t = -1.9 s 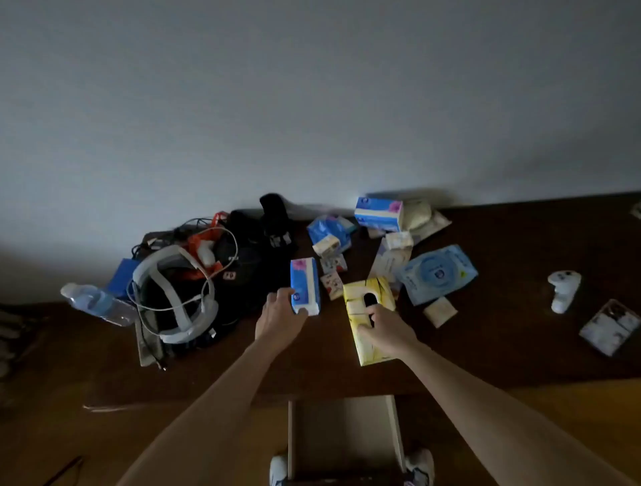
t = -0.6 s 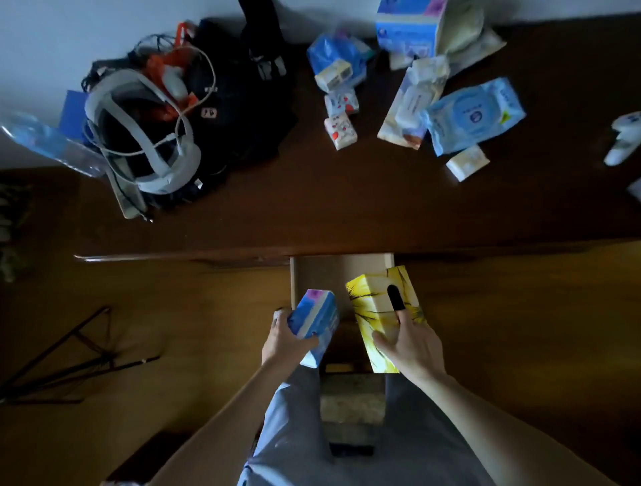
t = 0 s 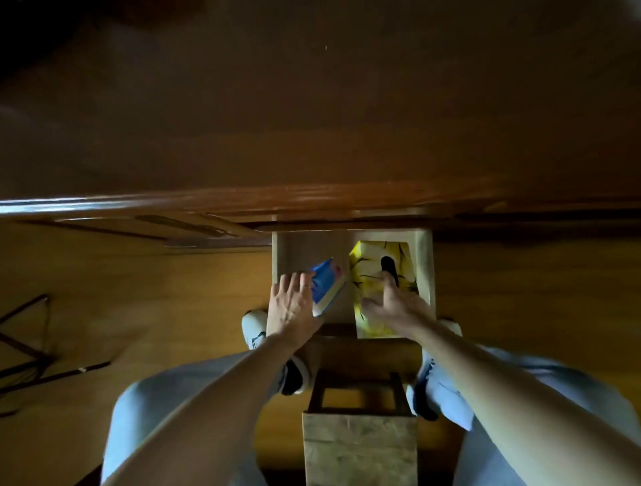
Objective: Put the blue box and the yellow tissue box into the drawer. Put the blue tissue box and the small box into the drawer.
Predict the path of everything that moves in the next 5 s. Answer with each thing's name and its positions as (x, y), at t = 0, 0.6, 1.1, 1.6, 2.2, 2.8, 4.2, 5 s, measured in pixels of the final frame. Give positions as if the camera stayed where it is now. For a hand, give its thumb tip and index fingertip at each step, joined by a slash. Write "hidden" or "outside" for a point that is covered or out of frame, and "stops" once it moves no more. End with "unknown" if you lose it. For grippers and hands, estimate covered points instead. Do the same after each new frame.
blue tissue pack: (322, 286) (322, 273) (330, 297) (331, 298) (289, 296) (307, 297) hidden hidden
yellow tissue box: (385, 287) (382, 273) (384, 298) (385, 293) (385, 292) (377, 289) hidden hidden
left hand: (320, 320)/(308, 281) (334, 309)/(337, 282) (326, 318)/(327, 288) (345, 303)/(336, 274) (323, 304)/(312, 275) (318, 305)/(305, 279) (249, 193)/(252, 169) outside
right hand: (362, 296)/(384, 268) (360, 287)/(379, 252) (376, 312)/(381, 282) (378, 308)/(382, 282) (373, 310)/(376, 277) (379, 308)/(367, 281) (451, 188)/(422, 180) outside

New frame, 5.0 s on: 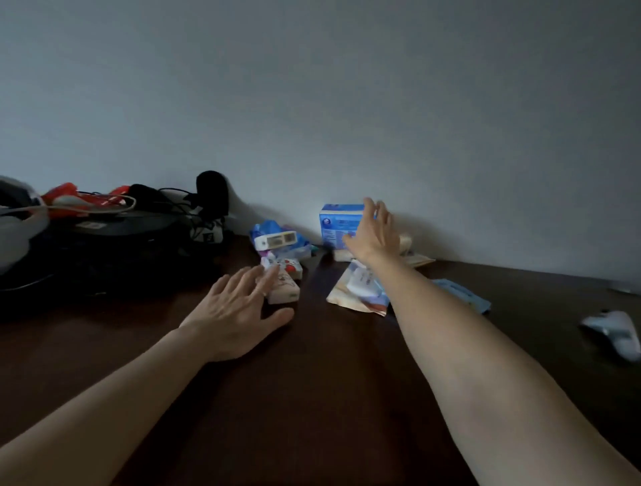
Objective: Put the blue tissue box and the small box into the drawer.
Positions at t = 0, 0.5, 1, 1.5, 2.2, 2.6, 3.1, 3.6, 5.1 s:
blue tissue pack: (344, 225) (317, 230) (320, 257) outside outside outside outside outside outside
small red-and-white tissue packet: (283, 289) (281, 291) (248, 326) hidden outside outside outside outside outside
left hand: (290, 308)/(277, 258) (290, 301)/(282, 276) (270, 343)/(246, 284) outside outside outside outside outside outside
right hand: (346, 237)/(367, 202) (321, 247)/(343, 221) (312, 299)/(376, 255) unknown

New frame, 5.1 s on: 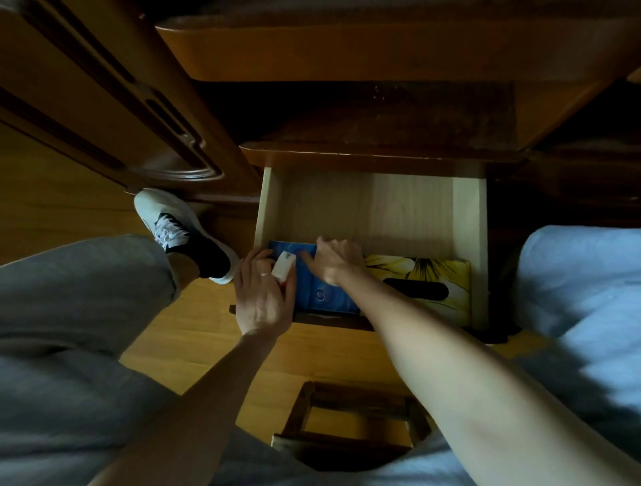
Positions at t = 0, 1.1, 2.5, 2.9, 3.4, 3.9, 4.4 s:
blue tissue pack: (334, 286) (336, 278) (332, 277) (341, 298) (338, 290) stops
small red-and-white tissue packet: (283, 267) (317, 223) (293, 240) stops
left hand: (289, 268)/(276, 265) (260, 249)/(256, 251) (291, 258)/(300, 217) (313, 290)/(323, 264) (310, 270)/(325, 246) (281, 224)/(297, 200) unknown
right hand: (300, 248)/(324, 250) (331, 220)/(325, 209) (322, 273)/(337, 247) (354, 280)/(347, 284) (353, 265)/(347, 261) (374, 274)/(375, 239) unknown

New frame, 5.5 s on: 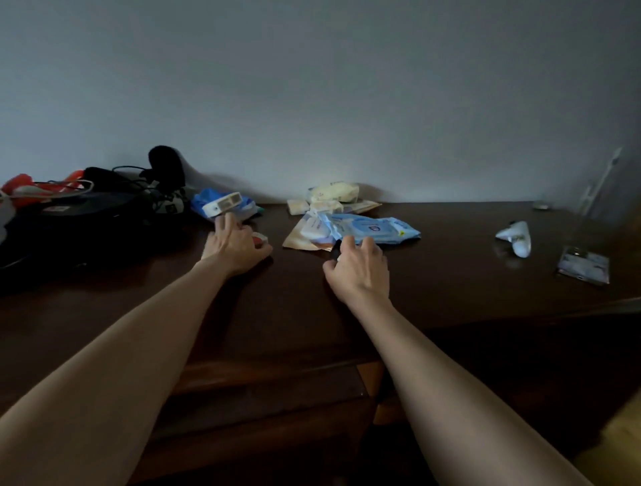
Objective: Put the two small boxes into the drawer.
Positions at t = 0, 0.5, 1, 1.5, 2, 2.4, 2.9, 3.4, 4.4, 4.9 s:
small red-and-white tissue packet: (255, 240) (194, 387) outside outside outside hidden hidden hidden hidden hidden
small cream tissue packet: (340, 261) (285, 353) outside outside outside outside outside outside outside outside
left hand: (270, 246)/(248, 236) (222, 383)/(191, 320) outside outside outside outside outside outside outside outside
right hand: (331, 260)/(345, 251) (273, 370)/(270, 317) outside outside outside outside outside outside outside outside

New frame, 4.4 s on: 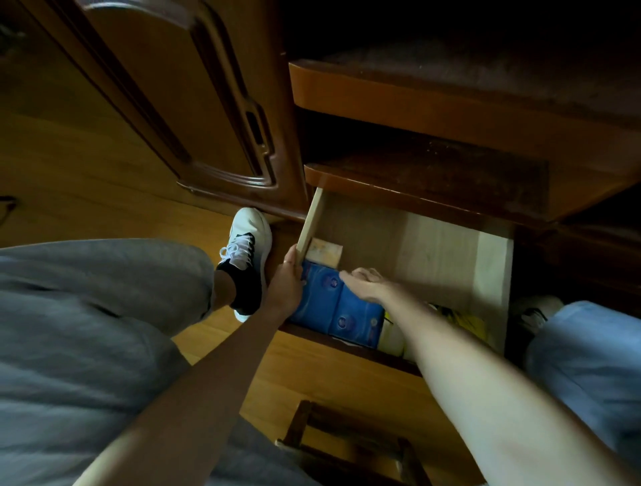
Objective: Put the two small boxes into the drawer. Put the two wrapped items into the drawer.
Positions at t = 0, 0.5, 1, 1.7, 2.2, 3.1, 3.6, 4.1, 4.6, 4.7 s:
left hand: (298, 268)/(299, 245) (297, 266)/(297, 245) (315, 251)/(301, 227) outside outside outside outside outside outside outside
right hand: (340, 270)/(349, 291) (338, 285)/(351, 297) (352, 271)/(370, 249) outside outside outside outside outside outside outside

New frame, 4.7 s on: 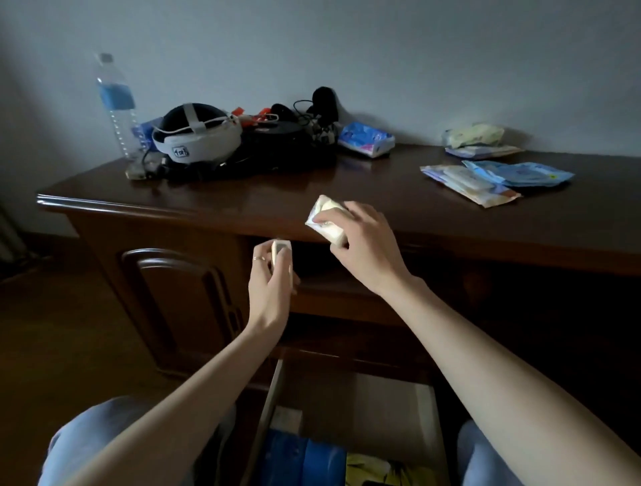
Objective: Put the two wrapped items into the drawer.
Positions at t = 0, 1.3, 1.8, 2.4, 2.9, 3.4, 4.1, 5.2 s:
small pale yellow wrapped packet: (280, 253) (313, 377) (310, 390) (292, 364) (310, 363) (313, 383) (321, 430) (313, 432)
cream plastic-wrapped tissue packets: (329, 220) (329, 360) (327, 392) (314, 362) (334, 364) (324, 378) (324, 419) (315, 428)
left hand: (285, 248)/(286, 245) (316, 340)/(332, 346) (326, 366)/(340, 375) (312, 353)/(311, 342) (332, 375)/(321, 339) (339, 395)/(324, 366) (277, 434)/(276, 409) (291, 427)/(298, 416)
right hand: (341, 245)/(320, 219) (338, 368)/(333, 346) (306, 428)/(317, 354) (340, 348)/(336, 356) (336, 365)/(324, 365) (329, 381)/(313, 379) (319, 414)/(330, 412) (318, 421)/(325, 420)

